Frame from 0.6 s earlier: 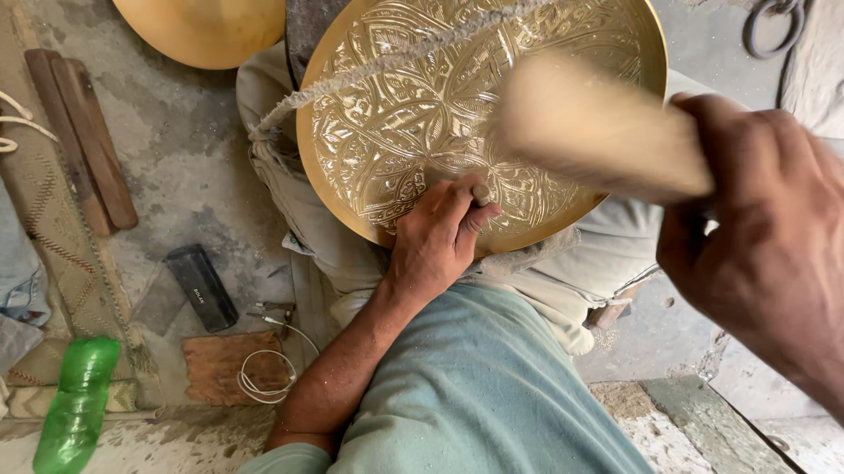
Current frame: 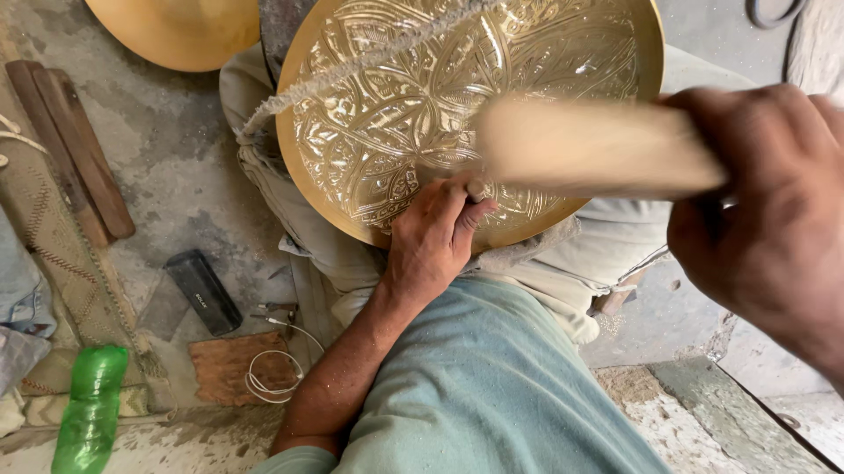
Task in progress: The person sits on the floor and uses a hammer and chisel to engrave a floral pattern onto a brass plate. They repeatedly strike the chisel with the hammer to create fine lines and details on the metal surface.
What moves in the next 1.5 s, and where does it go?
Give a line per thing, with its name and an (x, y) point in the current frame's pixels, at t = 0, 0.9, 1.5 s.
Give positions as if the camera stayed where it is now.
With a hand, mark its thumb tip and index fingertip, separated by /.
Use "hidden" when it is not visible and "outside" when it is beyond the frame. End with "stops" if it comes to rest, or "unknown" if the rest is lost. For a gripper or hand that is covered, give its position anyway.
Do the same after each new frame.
wooden mallet stick: (613, 149) (587, 156) (627, 120)
right hand: (688, 182)/(674, 106) (678, 175)/(667, 108) (676, 183)/(693, 114)

